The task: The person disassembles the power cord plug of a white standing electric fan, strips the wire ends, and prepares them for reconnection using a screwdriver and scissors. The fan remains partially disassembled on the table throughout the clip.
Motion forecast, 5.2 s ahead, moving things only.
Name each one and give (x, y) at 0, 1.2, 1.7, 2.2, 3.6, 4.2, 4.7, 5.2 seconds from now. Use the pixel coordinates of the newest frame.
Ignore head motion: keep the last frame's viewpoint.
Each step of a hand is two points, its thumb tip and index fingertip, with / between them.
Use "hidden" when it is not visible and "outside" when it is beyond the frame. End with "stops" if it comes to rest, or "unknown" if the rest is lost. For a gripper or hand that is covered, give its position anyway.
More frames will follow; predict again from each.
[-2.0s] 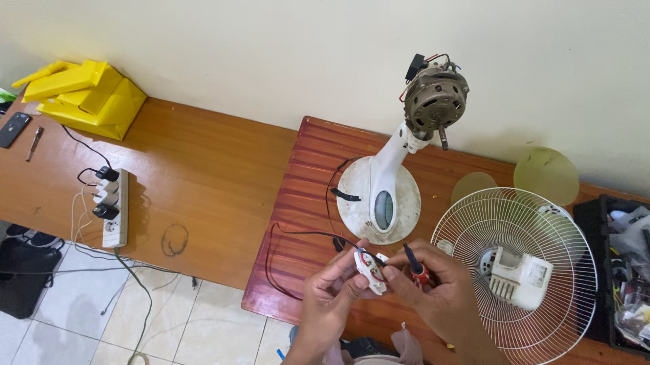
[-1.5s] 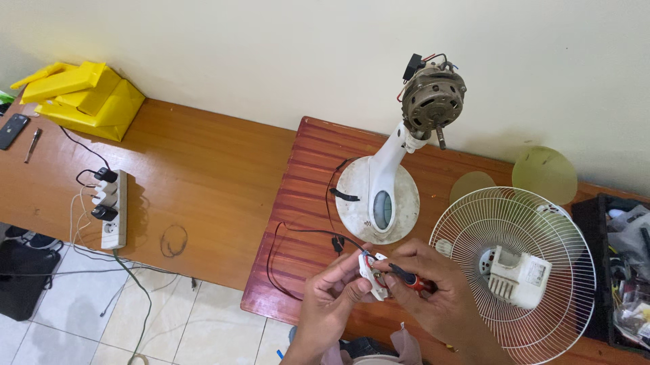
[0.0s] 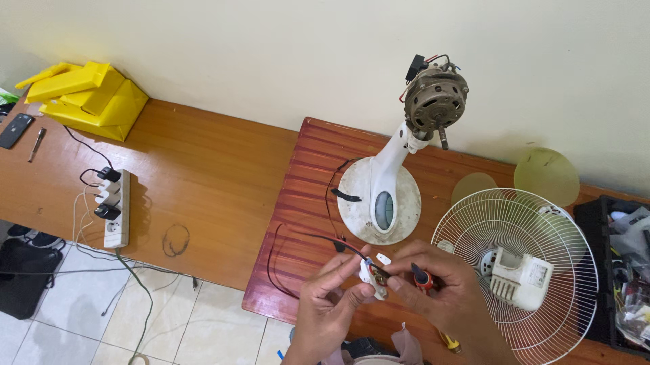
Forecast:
white inline switch housing: (373, 278) (378, 279) (381, 274) (386, 270) (371, 244) (369, 244) (369, 245) (368, 238)
red-handled screwdriver: (422, 278) (428, 308) (424, 312) (438, 295) (443, 281) (438, 279) (432, 282) (426, 280)
red and black power cord: (323, 238) (316, 289) (321, 279) (324, 275) (308, 271) (306, 276) (305, 280) (305, 284)
left hand: (372, 288)/(369, 251) (371, 295)/(361, 282) (371, 294)/(360, 274) (368, 284)/(368, 270) (359, 260)/(363, 252) (355, 257)/(361, 252) (365, 259)/(360, 247) (357, 249)/(359, 241)
right hand: (391, 285)/(389, 269) (392, 301)/(394, 285) (388, 305)/(396, 285) (400, 299)/(406, 274) (455, 294)/(451, 273) (442, 293)/(443, 266) (450, 291)/(437, 281) (431, 296)/(428, 267)

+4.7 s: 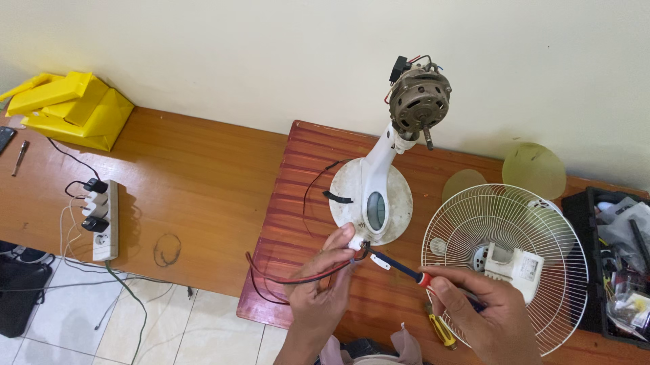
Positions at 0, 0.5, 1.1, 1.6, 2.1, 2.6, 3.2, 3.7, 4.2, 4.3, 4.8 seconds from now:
white inline switch housing: (359, 244) (357, 238) (359, 242) (357, 244) (359, 246) (359, 243) (367, 252) (383, 259) (374, 251) (373, 252) (369, 260)
red-handled screwdriver: (424, 279) (417, 278) (422, 283) (423, 285) (421, 288) (420, 285) (451, 273) (425, 273) (419, 266) (421, 267) (424, 275)
red and black power cord: (296, 282) (295, 286) (296, 289) (296, 287) (298, 286) (302, 274) (310, 278) (319, 284) (320, 261) (319, 261) (315, 266)
left hand: (355, 259)/(350, 247) (347, 249)/(348, 241) (351, 252)/(347, 248) (353, 257)/(346, 254) (357, 259)/(348, 259) (361, 263)/(348, 254) (365, 271)/(348, 264) (380, 277)/(365, 270) (372, 273)/(353, 258) (368, 274)/(349, 259) (365, 282)/(344, 266)
right hand: (441, 288)/(429, 278) (421, 293)/(418, 265) (433, 290)/(430, 269) (425, 302)/(432, 285) (433, 287)/(425, 287) (432, 287)/(423, 286) (440, 288)/(432, 269) (396, 277)/(397, 263) (392, 267)/(391, 259) (395, 269)/(389, 258) (397, 283)/(394, 273)

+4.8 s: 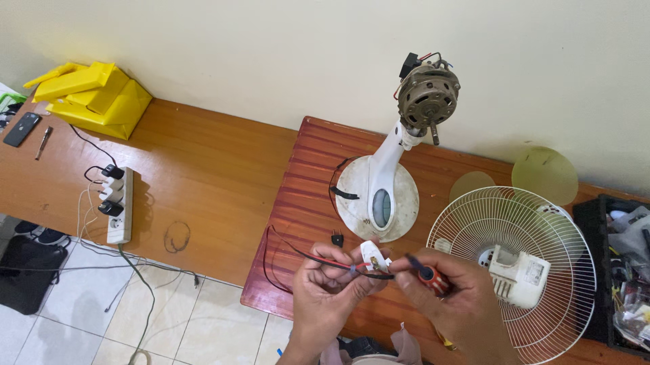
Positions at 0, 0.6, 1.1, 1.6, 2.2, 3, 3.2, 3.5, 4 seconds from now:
white inline switch housing: (373, 257) (380, 254) (382, 248) (391, 251) (366, 248) (369, 247) (368, 245) (365, 243) (369, 250)
red-handled screwdriver: (428, 274) (422, 290) (426, 272) (431, 261) (447, 292) (441, 296) (440, 294) (437, 295) (452, 286)
red and black power cord: (319, 260) (319, 256) (321, 275) (325, 294) (302, 286) (302, 295) (299, 292) (297, 289) (307, 261)
left hand: (368, 278)/(348, 261) (371, 272)/(369, 247) (376, 269)/(372, 250) (387, 271)/(384, 256) (362, 263)/(354, 253) (363, 259)/(359, 253) (360, 259)/(356, 250) (358, 260)/(353, 249) (352, 264)/(349, 251)
right hand: (400, 280)/(397, 270) (399, 302)/(397, 273) (400, 275)/(404, 257) (401, 267)/(406, 256) (452, 310)/(450, 275) (446, 306)/(446, 271) (442, 304)/(446, 276) (436, 311)/(441, 276) (459, 305)/(455, 277)

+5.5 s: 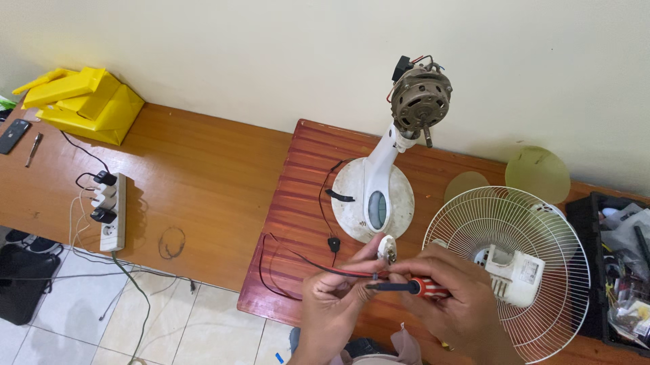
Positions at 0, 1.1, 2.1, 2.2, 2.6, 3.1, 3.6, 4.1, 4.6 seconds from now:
white inline switch housing: (387, 250) (387, 264) (383, 267) (382, 268) (380, 276) (380, 275) hidden hidden hidden
red-handled screwdriver: (414, 287) (409, 284) (406, 289) (406, 289) (406, 293) (409, 289) (419, 282) (456, 272) (425, 265)
red and black power cord: (327, 269) (332, 249) (331, 232) (331, 231) (333, 221) (285, 242) (293, 232) stops
left hand: (379, 284)/(383, 263) (374, 283)/(384, 271) (372, 278)/(381, 277) (372, 277)/(381, 277) (371, 273)/(376, 274) (370, 291)/(371, 271) (389, 286)/(385, 273) (393, 288)/(390, 281) (393, 285)/(392, 275)
right hand: (392, 287)/(397, 266) (383, 289)/(384, 280) (384, 297)/(385, 285) (382, 296)/(385, 287) (383, 302)/(387, 292) (389, 296)/(393, 288) (406, 289)/(406, 272) (430, 281)/(420, 269) (406, 276)/(403, 276)

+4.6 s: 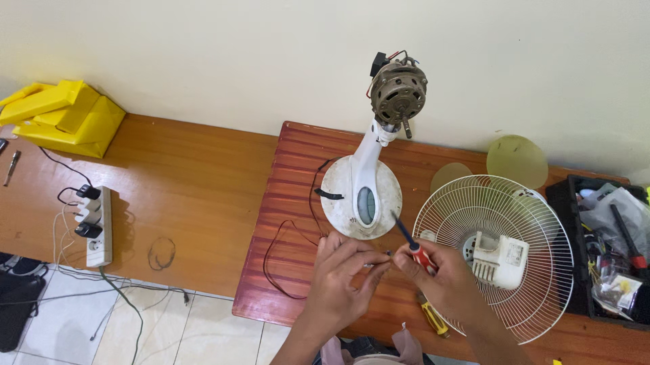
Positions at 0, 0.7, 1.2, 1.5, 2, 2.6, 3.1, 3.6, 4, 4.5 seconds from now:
white inline switch housing: hidden (381, 249) (385, 233) (401, 223) (412, 219) (409, 221) (412, 220) (416, 220) (425, 226) (437, 236)
red-handled screwdriver: (415, 248) (395, 262) stops
red and black power cord: (282, 225) (303, 220) (336, 211) (362, 205) (379, 210) (374, 210) (376, 213) (377, 212) (383, 216) (410, 215)
translucent plastic bag: (619, 217) (619, 217) (619, 217) (619, 217) (619, 217) (618, 227) (614, 221) (587, 221) (581, 238) (614, 227)
left hand: (385, 269)/(383, 258) (372, 252)/(366, 249) (378, 236)/(374, 235) (393, 226)/(390, 226) (404, 222)/(400, 223) (401, 224)/(397, 225) (403, 225)/(401, 227) (409, 226)/(406, 227) (420, 234)/(414, 231) (432, 253)/(428, 245)
right hand: (398, 260)/(395, 261) (382, 276)/(397, 253) (470, 263)/(467, 256) (573, 266)/(573, 262) (567, 260)/(588, 241) (618, 265)/(613, 266) (618, 259)/(627, 257) (571, 260)/(567, 255) (583, 253)/(591, 256) (603, 244)/(600, 247)

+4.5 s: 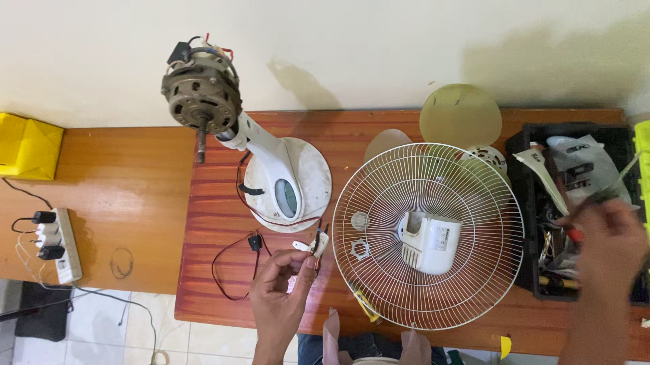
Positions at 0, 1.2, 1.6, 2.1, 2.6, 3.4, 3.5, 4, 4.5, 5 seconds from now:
white inline switch housing: (320, 243) (212, 332) (196, 327) (193, 330) (205, 328) (221, 348) (220, 348) hidden hidden hidden
red and black power cord: (284, 224) (135, 283) (111, 281) (112, 281) (117, 282) (129, 276) (130, 276) (124, 279) (96, 279) (117, 267)
black-handled scissors: (601, 198) (284, 335) (288, 332) (288, 334) (294, 340) (285, 347) (281, 350) (286, 342) (328, 318) hidden
left hand: (311, 264)/(307, 256) (220, 348)/(203, 330) (209, 344)/(182, 347) (210, 343)/(175, 344) (215, 345)/(193, 348) outside/(200, 361) outside/(199, 363) outside/(195, 364) (193, 331)/(165, 331) (218, 292)/(200, 286)
right hand: (584, 216)/(579, 220) outside/(300, 346) outside/(306, 342) outside/(306, 348) outside/(312, 347) outside/(299, 338) outside/(296, 336) outside/(307, 316) (328, 331)/(335, 323) (312, 267)/(313, 265)

